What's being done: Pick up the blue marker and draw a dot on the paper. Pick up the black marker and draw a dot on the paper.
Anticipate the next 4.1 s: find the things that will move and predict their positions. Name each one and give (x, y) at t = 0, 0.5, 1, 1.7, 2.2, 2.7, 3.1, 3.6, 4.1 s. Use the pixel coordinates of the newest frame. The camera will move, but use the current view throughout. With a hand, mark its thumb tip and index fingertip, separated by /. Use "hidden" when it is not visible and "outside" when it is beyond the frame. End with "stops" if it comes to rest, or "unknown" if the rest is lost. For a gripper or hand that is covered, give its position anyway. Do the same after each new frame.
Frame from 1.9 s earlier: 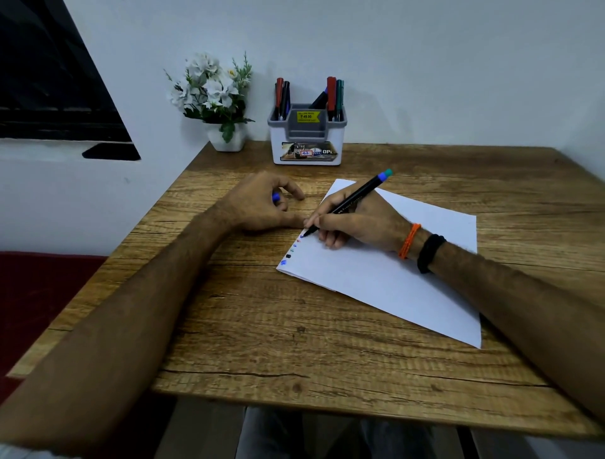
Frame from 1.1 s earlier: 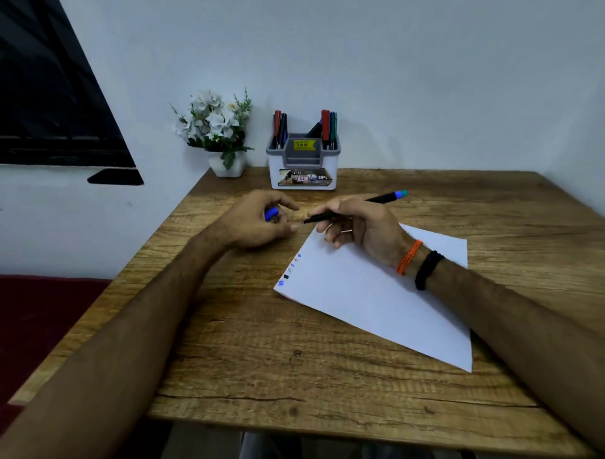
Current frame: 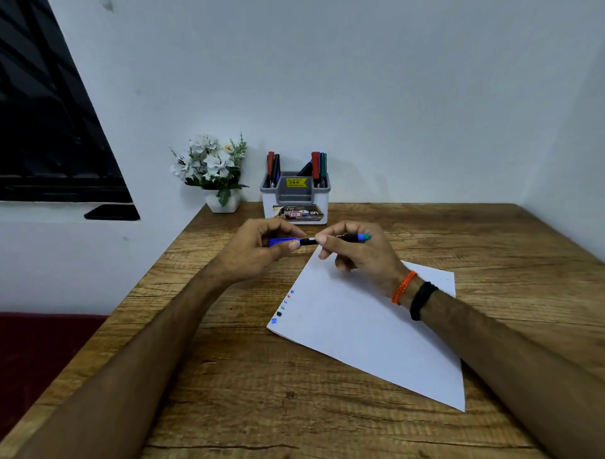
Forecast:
blue marker: (323, 240) (312, 241) (315, 242) (307, 240) (321, 164) (320, 151) (318, 170) stops
blue marker cap: (281, 242) (282, 233) (287, 235) (304, 207) (323, 137) (323, 131) (318, 164) stops
left hand: (299, 245)/(304, 236) (290, 225)/(297, 234) (297, 226)/(298, 237) (301, 213)/(287, 199) (296, 250)/(281, 237) stops
right hand: (320, 236)/(318, 238) (320, 236)/(324, 247) (319, 236)/(328, 245) (296, 249)/(302, 178) (312, 174)/(326, 112) (311, 163)/(325, 112) (314, 179)/(317, 149) (283, 164)/(285, 156) (265, 169)/(278, 155)

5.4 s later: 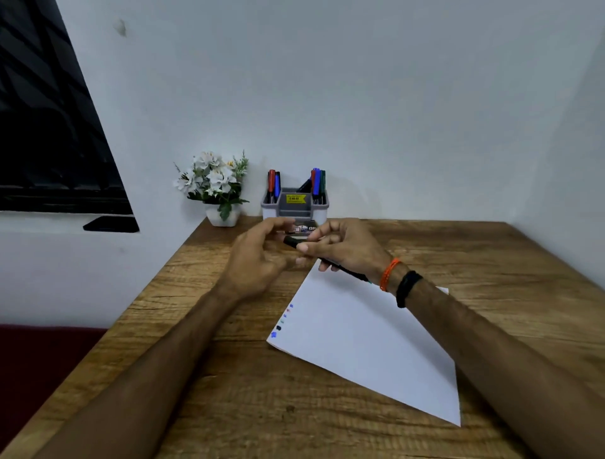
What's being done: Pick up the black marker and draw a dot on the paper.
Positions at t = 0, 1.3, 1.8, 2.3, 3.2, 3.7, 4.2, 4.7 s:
black marker: (326, 259) (317, 253) (319, 251) (328, 249) (333, 269) stops
black marker cap: (295, 243) (291, 263) (292, 261) (290, 264) (269, 272) stops
left hand: (303, 261)/(295, 224) (311, 259)/(313, 269) (317, 256)/(325, 254) (325, 271)/(324, 254) (299, 290)/(292, 270) stops
right hand: (300, 249)/(310, 244) (306, 240)/(312, 253) (308, 240)/(318, 253) (322, 238)/(316, 244) (303, 286)/(301, 288) (305, 289)/(302, 294) stops

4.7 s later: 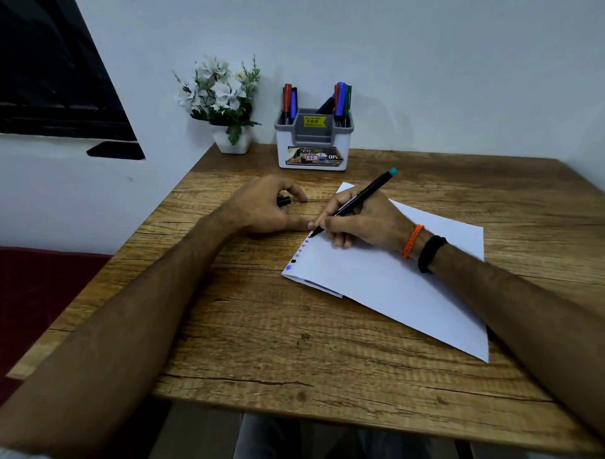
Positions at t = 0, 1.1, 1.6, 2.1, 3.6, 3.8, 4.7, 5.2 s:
black marker: (354, 203) (357, 198) (371, 182) (363, 183) (326, 193) (326, 195) (331, 177) (352, 103)
black marker cap: (284, 201) (283, 202) (284, 182) (291, 187) (299, 181) (300, 182) (322, 140) (356, 68)
left hand: (316, 225)/(308, 199) (316, 223)/(308, 199) (293, 187)/(298, 181) (301, 191)/(310, 190) (306, 165)/(310, 186) (308, 167)/(312, 189) (329, 154)/(325, 148) (310, 193)/(295, 181)
right hand: (323, 222)/(321, 226) (327, 216)/(323, 221) (349, 180)/(328, 183) (341, 182)/(336, 182) (335, 187)/(340, 196) (335, 189)/(339, 197) (323, 194)/(323, 107) (339, 123)/(363, 38)

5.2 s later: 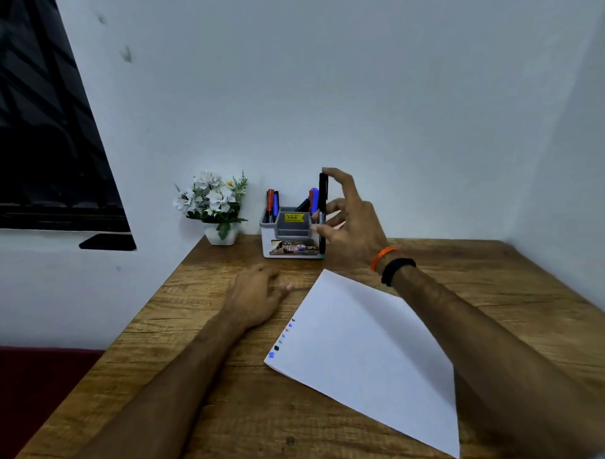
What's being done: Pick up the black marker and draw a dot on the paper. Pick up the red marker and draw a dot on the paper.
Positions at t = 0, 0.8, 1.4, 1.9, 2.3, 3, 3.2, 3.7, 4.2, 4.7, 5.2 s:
black marker: (322, 212) (314, 205) stops
red marker: (270, 205) (270, 205) (270, 205) (270, 205) (269, 197) (307, 240) (318, 273) (299, 262) (310, 262) (314, 268) (315, 267)
black marker cap: (323, 187) (313, 200) stops
red marker cap: (270, 200) (270, 200) (270, 200) (270, 200) (269, 194) (297, 204) (294, 246) (273, 256) (284, 276) (283, 284) (275, 284)
left hand: (292, 283)/(278, 271) (290, 282)/(279, 270) (290, 281)/(278, 269) (290, 280)/(277, 269) (290, 280)/(278, 269) (278, 262)/(277, 255) (279, 244)/(287, 248) (270, 251)/(272, 248) (300, 277)/(301, 278) (308, 277)/(305, 288) (304, 273)/(309, 284)
right hand: (313, 227)/(326, 168) (307, 214)/(314, 192) (281, 203)/(282, 191) (267, 204)/(271, 188) (261, 205)/(275, 185) (294, 217)/(295, 215) (298, 260)/(304, 249) (308, 273)/(313, 265) (311, 258)/(311, 256) (304, 263)/(306, 275) (302, 260)/(301, 277)

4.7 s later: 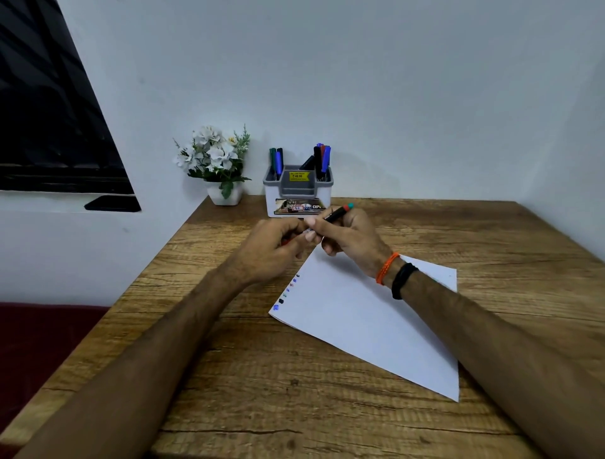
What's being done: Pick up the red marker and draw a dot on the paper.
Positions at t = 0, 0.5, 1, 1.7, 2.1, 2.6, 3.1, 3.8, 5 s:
red marker: (320, 224) (320, 223) (345, 216) (343, 243) (338, 246) stops
red marker cap: (287, 240) (280, 240) (272, 240) (272, 249) stops
left hand: (313, 233)/(310, 244) (309, 229)/(314, 240) (308, 244)/(300, 233) (302, 260)/(295, 245) stops
right hand: (309, 219)/(311, 231) (307, 215)/(306, 232) (321, 210)/(332, 216) (313, 258)/(308, 259) (310, 262)/(303, 269) stops

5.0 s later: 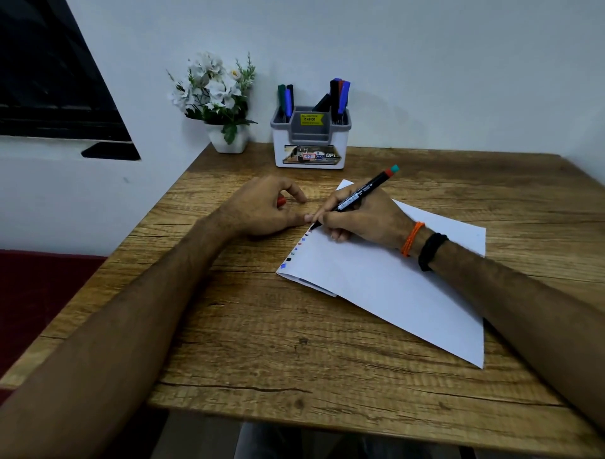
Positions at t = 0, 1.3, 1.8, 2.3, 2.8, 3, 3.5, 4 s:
red marker: (354, 198) (364, 181) (329, 184) (317, 191) (316, 175) (317, 166) (325, 165) (356, 68)
red marker cap: (282, 201) (298, 184) (288, 181) (293, 180) (287, 159) (299, 130) (326, 132) (362, 35)
left hand: (313, 214)/(306, 198) (301, 190)/(311, 184) (307, 180)/(313, 179) (297, 160)/(301, 185) (300, 149)/(292, 141) (304, 143)/(279, 127) (314, 146)/(297, 132) (304, 192)/(292, 177)
right hand: (321, 217)/(316, 221) (354, 175)/(330, 175) (339, 176)/(325, 177) (326, 186)/(335, 197) (328, 175)/(330, 179) (315, 179)/(319, 146) (316, 183)/(323, 92) (342, 93)/outside

